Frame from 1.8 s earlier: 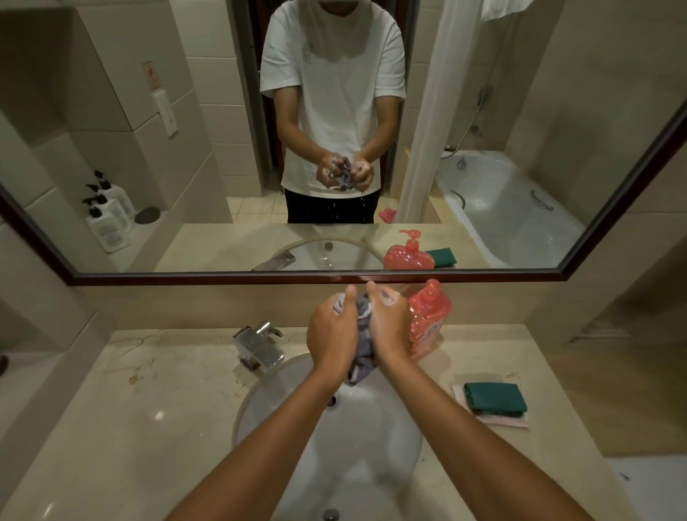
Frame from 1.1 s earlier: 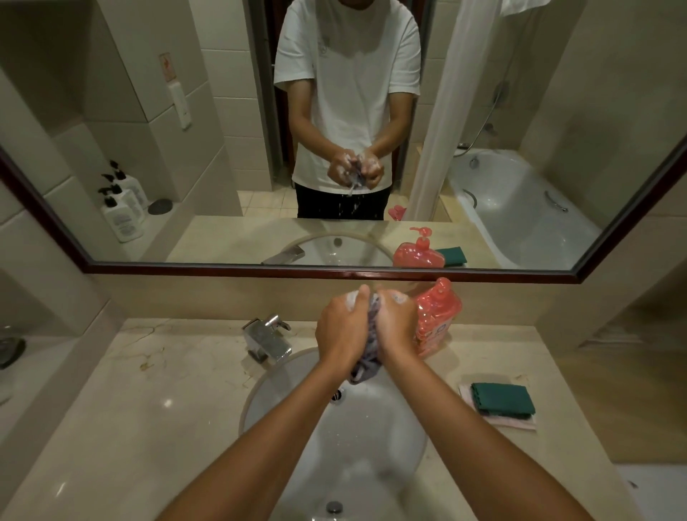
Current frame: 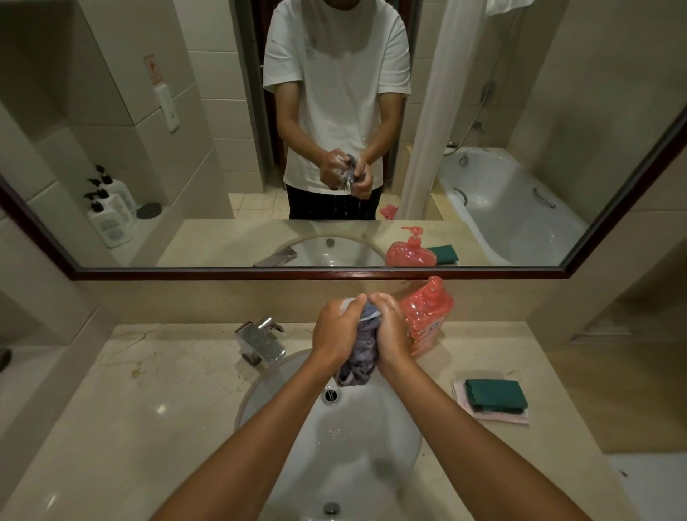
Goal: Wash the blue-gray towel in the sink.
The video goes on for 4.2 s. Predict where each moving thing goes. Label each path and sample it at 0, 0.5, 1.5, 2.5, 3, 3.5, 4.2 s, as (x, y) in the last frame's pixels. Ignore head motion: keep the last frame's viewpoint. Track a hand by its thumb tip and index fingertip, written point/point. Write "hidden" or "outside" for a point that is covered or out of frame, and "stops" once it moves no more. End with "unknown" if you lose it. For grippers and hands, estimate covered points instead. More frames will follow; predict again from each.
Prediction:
blue-gray towel: (363, 343) (366, 347) (351, 344) (301, 376) (296, 387) (305, 392) (294, 408)
left hand: (361, 293)/(372, 316) (360, 292)/(372, 311) (329, 301)/(342, 306) (284, 346)/(304, 351) (270, 348)/(275, 368) (292, 350)/(293, 365) (286, 385)/(282, 385)
right hand: (367, 298)/(357, 302) (378, 303)/(371, 315) (349, 298)/(341, 302) (302, 358)/(305, 346) (301, 359)/(300, 362) (312, 351)/(312, 373) (297, 354)/(287, 365)

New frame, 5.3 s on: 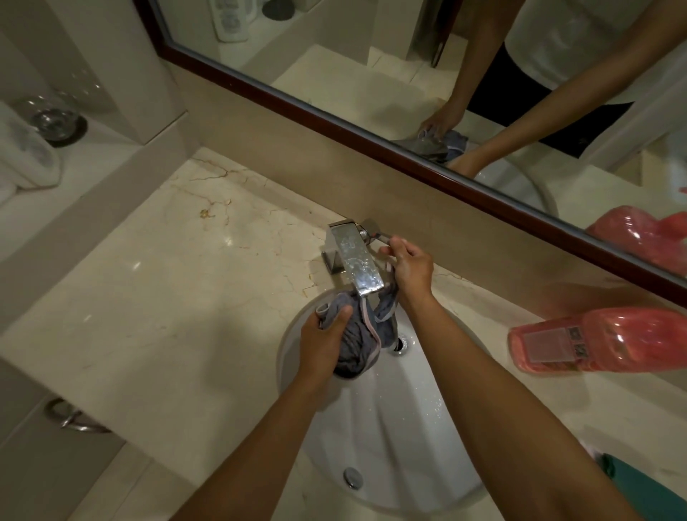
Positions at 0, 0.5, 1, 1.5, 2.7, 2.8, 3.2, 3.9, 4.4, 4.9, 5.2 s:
blue-gray towel: (357, 333) (357, 340) (361, 331) (361, 339) (362, 341) (360, 334) (353, 325) (352, 332) (344, 323) (361, 333) (366, 342)
left hand: (349, 306)/(342, 307) (340, 304)/(342, 305) (340, 302)/(355, 303) (346, 310)/(348, 307) (347, 307)/(351, 314) (340, 300)/(347, 312) (326, 304)/(337, 305) (344, 302)/(347, 312) (331, 302)/(336, 302) (349, 302)/(357, 311) (349, 300)/(360, 314)
right hand: (393, 242)/(388, 241) (392, 308)/(360, 312) (372, 304)/(358, 304) (381, 306)/(358, 312) (383, 314)/(367, 321) (377, 315)/(373, 310) (366, 301)/(358, 303) (375, 299)/(361, 318) (372, 295)/(356, 313) (374, 308)/(366, 307) (383, 309)/(371, 318)

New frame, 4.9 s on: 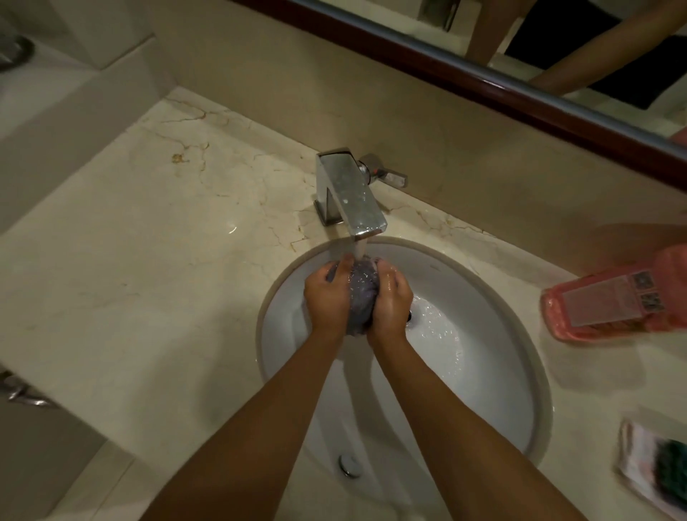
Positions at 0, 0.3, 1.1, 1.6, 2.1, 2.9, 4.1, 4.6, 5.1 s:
left hand: (346, 257)/(356, 268) (347, 255)/(360, 272) (329, 258)/(343, 254) (349, 254)/(358, 256) (324, 254)/(340, 265) (354, 266)/(343, 260) (354, 266)/(341, 248) (334, 255)/(344, 258) (340, 263)/(349, 266)
right hand: (377, 265)/(368, 264) (388, 266)/(374, 277) (370, 261)/(372, 252) (377, 260)/(363, 269) (358, 268)/(371, 253) (386, 256)/(371, 273) (377, 245)/(363, 257) (356, 256)/(356, 246) (378, 257)/(357, 276)

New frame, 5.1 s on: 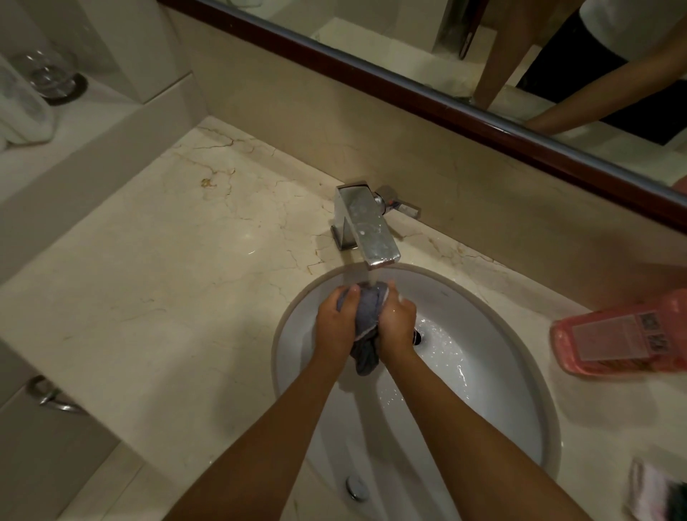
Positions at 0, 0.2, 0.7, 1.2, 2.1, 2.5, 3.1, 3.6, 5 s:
blue-gray towel: (367, 321) (365, 320) (375, 331) (374, 334) (365, 333) (369, 330) (380, 331) (374, 334) (373, 325)
left hand: (353, 287)/(362, 290) (339, 286)/(352, 298) (371, 294)/(354, 280) (353, 284)/(374, 298) (379, 301)/(370, 291) (342, 279)/(358, 289) (357, 277)/(386, 294) (367, 286)/(379, 295) (344, 275)/(360, 280)
right hand: (390, 282)/(369, 300) (388, 290)/(363, 296) (397, 298)/(382, 302) (398, 286)/(379, 289) (392, 285)/(385, 275) (396, 294)/(384, 293) (395, 289)/(380, 302) (382, 297)/(379, 309) (385, 281)/(364, 290)

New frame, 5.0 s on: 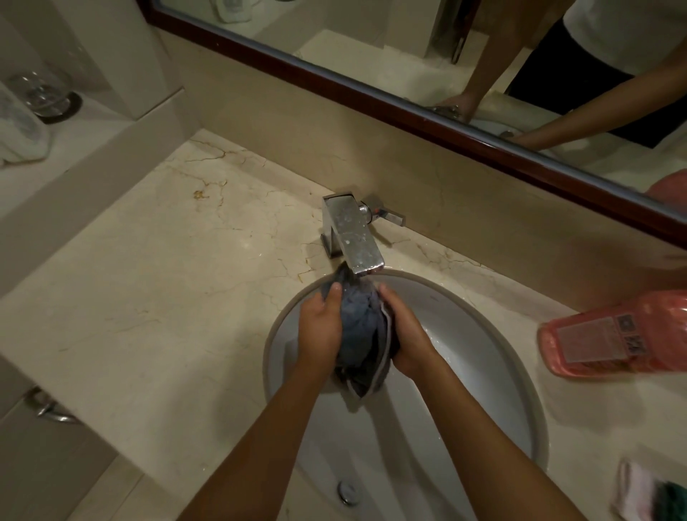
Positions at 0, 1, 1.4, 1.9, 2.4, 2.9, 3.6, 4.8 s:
left hand: (333, 282)/(348, 286) (348, 307)/(356, 306) (327, 293)/(344, 289) (352, 309)/(361, 298) (347, 283)/(365, 301) (326, 299)/(355, 314) (338, 292)/(343, 290) (340, 288)/(355, 298)
right hand: (373, 287)/(352, 297) (380, 286)/(360, 295) (368, 294)/(349, 300) (384, 280)/(358, 305) (365, 291)/(352, 306) (374, 296)/(368, 285) (383, 293)/(377, 290) (372, 285)/(353, 297)

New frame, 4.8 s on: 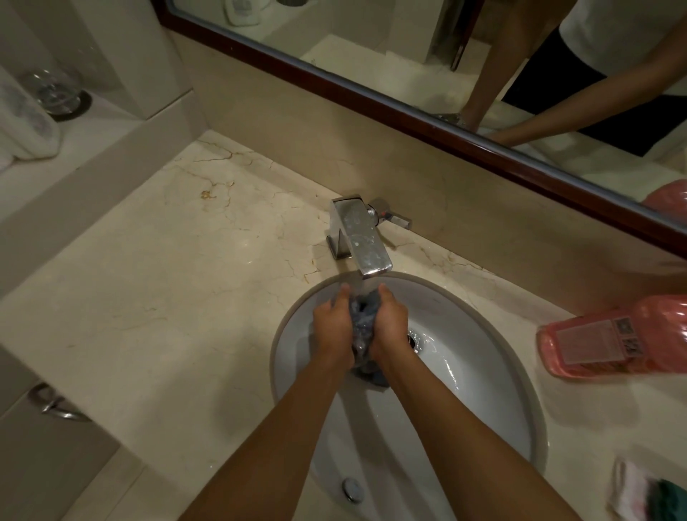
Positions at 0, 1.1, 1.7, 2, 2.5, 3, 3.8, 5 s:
left hand: (346, 289)/(360, 299) (355, 293)/(361, 288) (322, 281)/(342, 276) (331, 281)/(342, 278) (347, 292)/(363, 298) (354, 295)/(357, 292) (347, 294)/(352, 287) (357, 292)/(353, 277)
right hand: (377, 287)/(358, 299) (396, 294)/(385, 293) (382, 297)/(373, 292) (364, 296)/(364, 287) (387, 290)/(382, 277) (382, 295)/(377, 287) (374, 299)/(361, 311) (383, 289)/(375, 286)

